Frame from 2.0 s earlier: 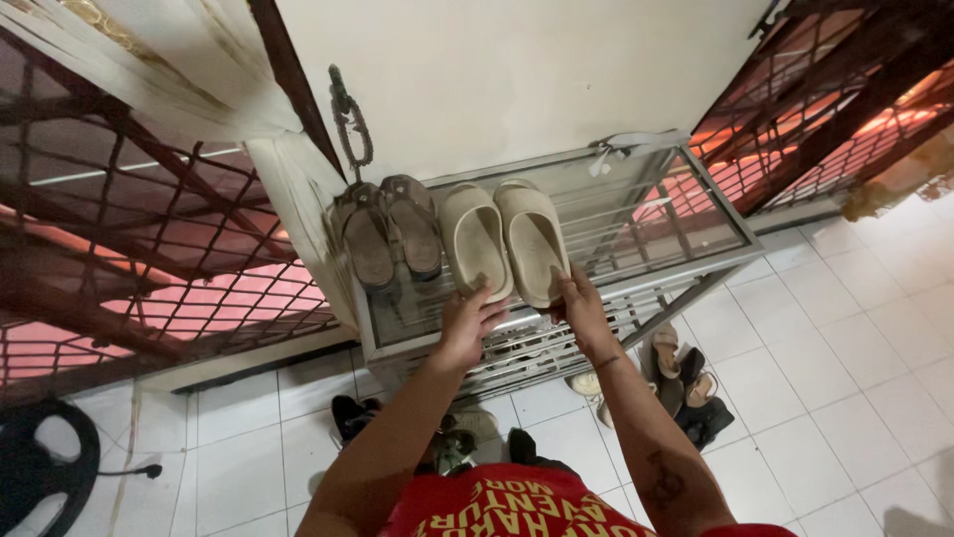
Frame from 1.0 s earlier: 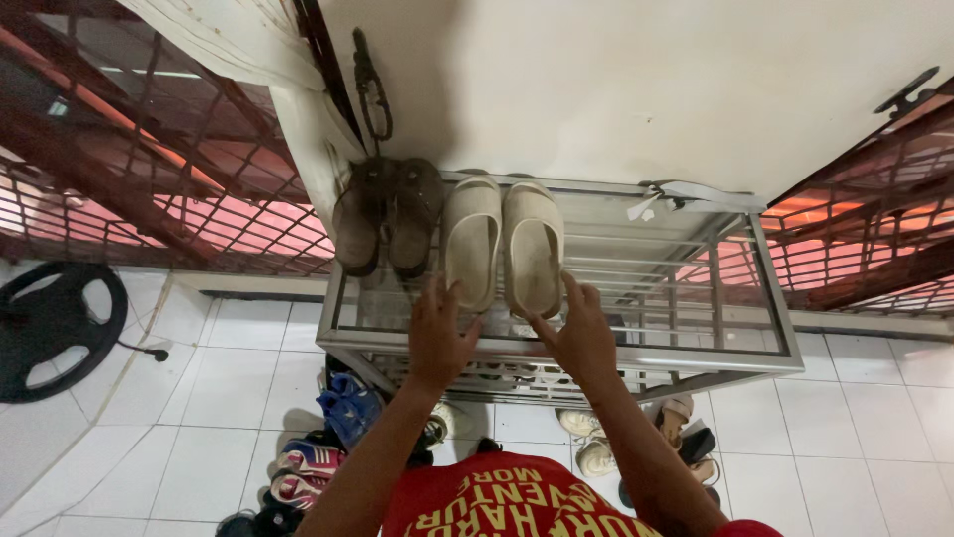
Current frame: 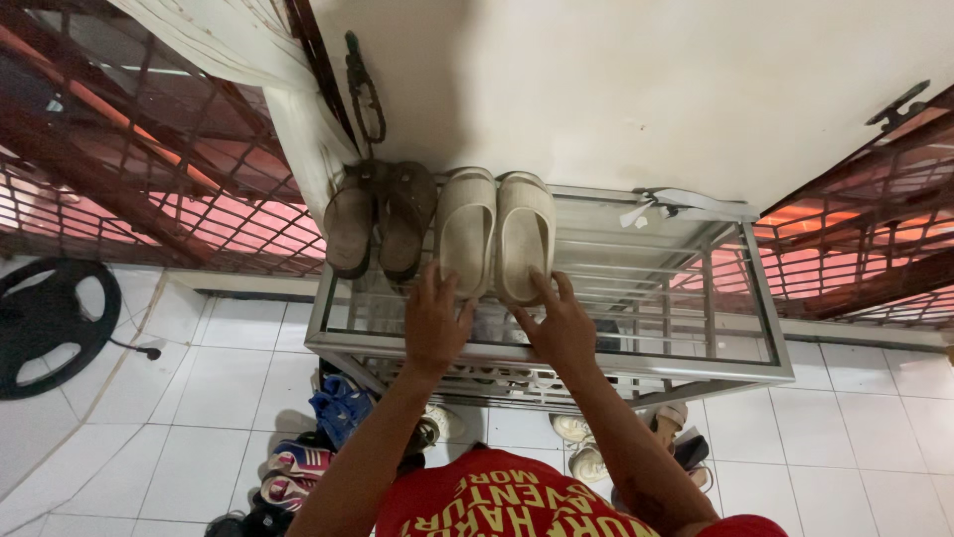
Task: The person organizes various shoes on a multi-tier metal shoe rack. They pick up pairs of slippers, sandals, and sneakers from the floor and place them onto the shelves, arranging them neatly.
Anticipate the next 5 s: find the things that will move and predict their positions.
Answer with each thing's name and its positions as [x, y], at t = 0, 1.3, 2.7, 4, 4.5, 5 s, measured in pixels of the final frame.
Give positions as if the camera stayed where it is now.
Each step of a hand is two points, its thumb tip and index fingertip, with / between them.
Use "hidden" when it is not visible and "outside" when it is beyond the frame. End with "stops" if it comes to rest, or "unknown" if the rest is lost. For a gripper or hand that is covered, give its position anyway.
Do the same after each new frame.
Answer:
cream slide sandal: [467, 233] [491, 365] stops
cream slide sandal: [523, 239] [539, 368] stops
left hand: [475, 305]/[454, 274] outside outside outside outside outside
right hand: [512, 312]/[535, 272] outside outside outside outside outside

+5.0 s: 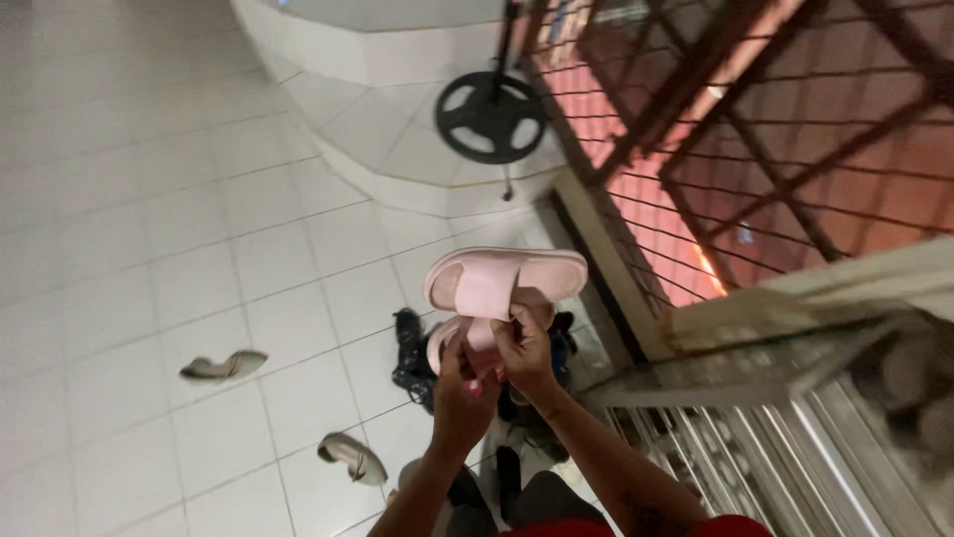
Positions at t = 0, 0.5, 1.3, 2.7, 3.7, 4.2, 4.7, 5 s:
pink slide sandal: [474, 342] [697, 408] outside outside outside outside stops
pink slide sandal: [504, 280] [811, 423] outside outside outside outside stops
left hand: [489, 365]/[467, 325] [737, 437]/[746, 403] outside outside outside outside outside outside
right hand: [496, 324]/[493, 311] [776, 465]/[800, 436] outside outside outside outside outside outside

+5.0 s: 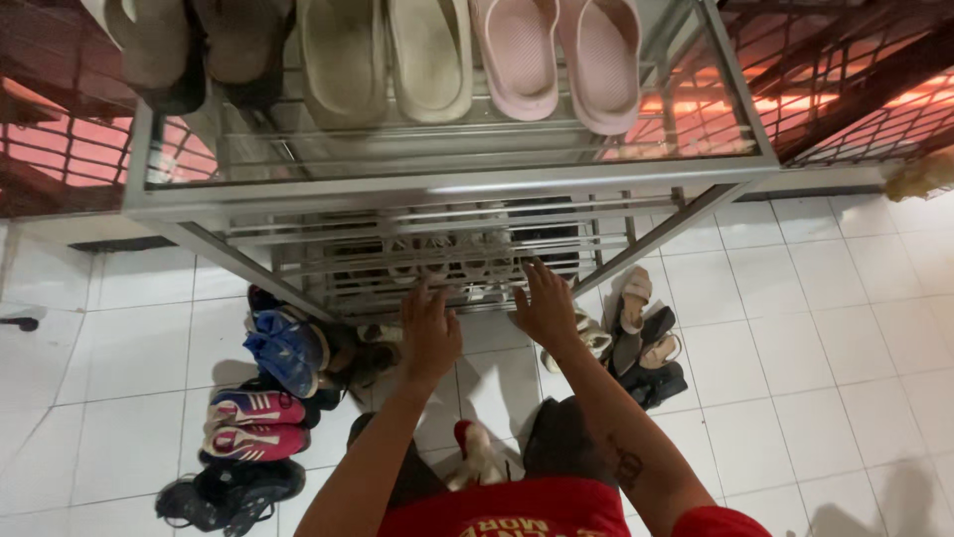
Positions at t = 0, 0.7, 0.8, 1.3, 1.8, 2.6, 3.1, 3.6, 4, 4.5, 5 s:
pair of pink striped sneakers: [256, 425] [256, 425] [256, 425] [256, 425] [256, 425] [256, 425] [148, 513] [144, 532] [193, 522] [351, 388] [335, 371]
left hand: [449, 310]/[449, 286] [441, 353]/[439, 334] [438, 355]/[435, 335] [388, 374]/[375, 357] [283, 418]/[263, 408] [174, 461]/[167, 460] [225, 450]/[200, 443] [211, 447]/[208, 446] [216, 440]/[207, 433] [333, 361]/[339, 356] [318, 353]/[336, 339]
right hand: [517, 289]/[530, 262] [480, 339]/[483, 321] [477, 341]/[479, 325] [416, 368]/[417, 353] [312, 402]/[310, 387] [251, 437]/[253, 426] [248, 433]/[250, 419] [252, 419]/[253, 407] [286, 410]/[285, 387] [385, 356]/[384, 345] [367, 350]/[377, 319]

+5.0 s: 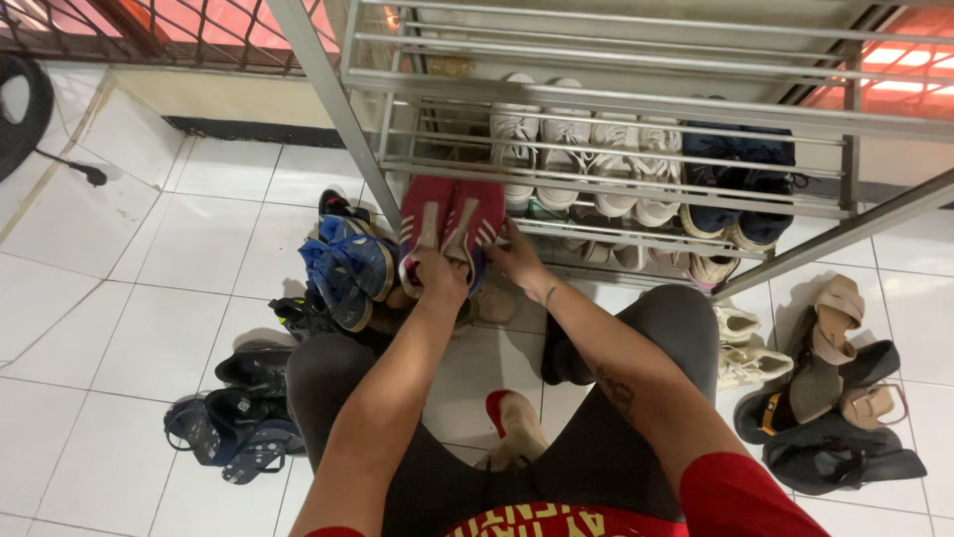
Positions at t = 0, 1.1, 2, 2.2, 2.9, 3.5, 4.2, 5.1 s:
pair of pink striped sneakers: [450, 231] [442, 199] [439, 168] [441, 163] [425, 155] [424, 150] [420, 149] [418, 157]
left hand: [418, 247]/[440, 241] [420, 240]/[370, 235] [422, 203]/[396, 219] [423, 203]/[399, 222] [424, 195]/[403, 195] [419, 201]/[407, 187] [431, 205]/[418, 193] [428, 236]/[418, 225]
right hand: [484, 245]/[501, 214] [463, 263]/[466, 235] [463, 222]/[461, 209] [463, 223]/[465, 203] [454, 220]/[452, 202] [459, 213]/[450, 193] [451, 217]/[458, 192] [454, 225]/[476, 183]

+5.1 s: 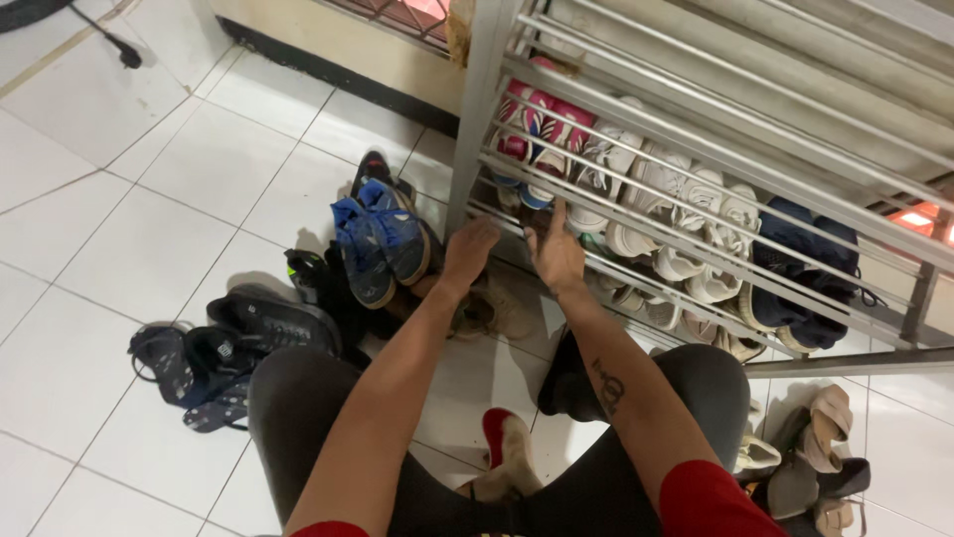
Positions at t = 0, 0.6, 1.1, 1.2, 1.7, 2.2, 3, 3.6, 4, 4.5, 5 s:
black sneaker: [274, 324] [274, 324] [274, 324] [274, 324] [274, 324] [273, 339] [252, 244] [819, 202] outside outside outside
black sneaker: [231, 355] [231, 355] [231, 355] [231, 355] [231, 355] [240, 374] [255, 312] [757, 316] outside outside outside
left hand: [496, 233]/[484, 217] [392, 289]/[387, 281] [304, 335]/[281, 333] [277, 344]/[246, 343] [257, 353]/[243, 350] [259, 363]/[248, 348] [241, 267]/[226, 256] [818, 274]/[826, 254] outside outside outside
right hand: [529, 232]/[566, 197] [434, 274]/[447, 247] [383, 275]/[396, 266] [364, 290]/[374, 288] [351, 314]/[356, 305] [358, 327]/[363, 315] [336, 265]/[366, 218] [827, 310]/[875, 269] outside outside outside

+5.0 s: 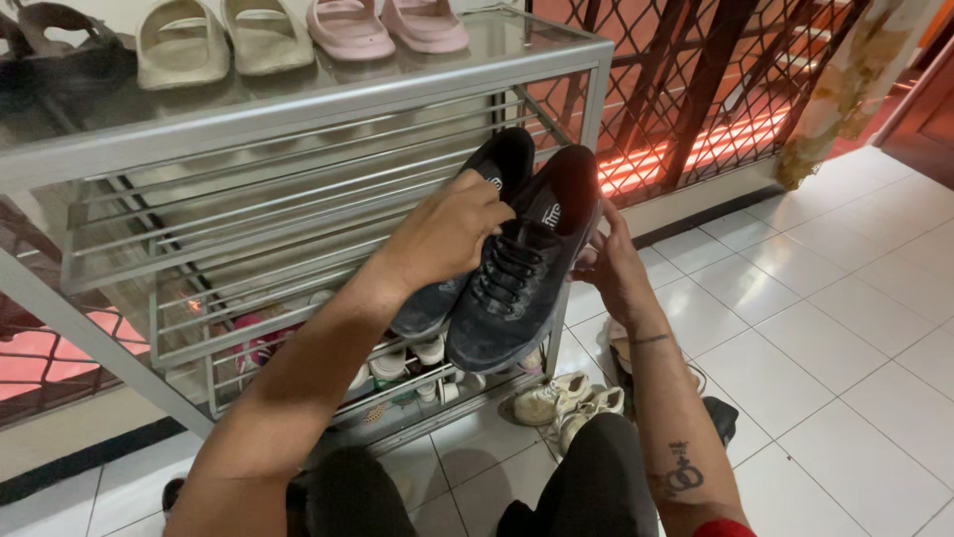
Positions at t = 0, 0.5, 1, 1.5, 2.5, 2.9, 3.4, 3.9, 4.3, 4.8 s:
black sneaker: [525, 261] [498, 300] [591, 219] [504, 140] [459, 123] [459, 123] [483, 118] [395, 137] [350, 146] [289, 153]
black sneaker: [462, 236] [494, 225] [398, 184] [344, 211] [381, 261] [527, 268] [627, 199] [537, 150] [476, 119] [453, 129]
left hand: [494, 231]/[510, 220] [493, 242]/[503, 240] [398, 183]/[412, 175] [352, 191]/[364, 183] [398, 248]/[413, 243] [515, 231]/[523, 216] [517, 156]/[482, 93] [394, 173]/[367, 126] [344, 163]/[303, 116] [284, 167]/[248, 147]
right hand: [615, 234]/[597, 196] [584, 299]/[571, 250] [668, 243]/[679, 207] [536, 167]/[582, 151] [506, 204]/[521, 159] [580, 279]/[592, 223] [647, 242]/[705, 219] [530, 190]/[591, 170] [444, 180]/[481, 119] [466, 150]/[484, 87]

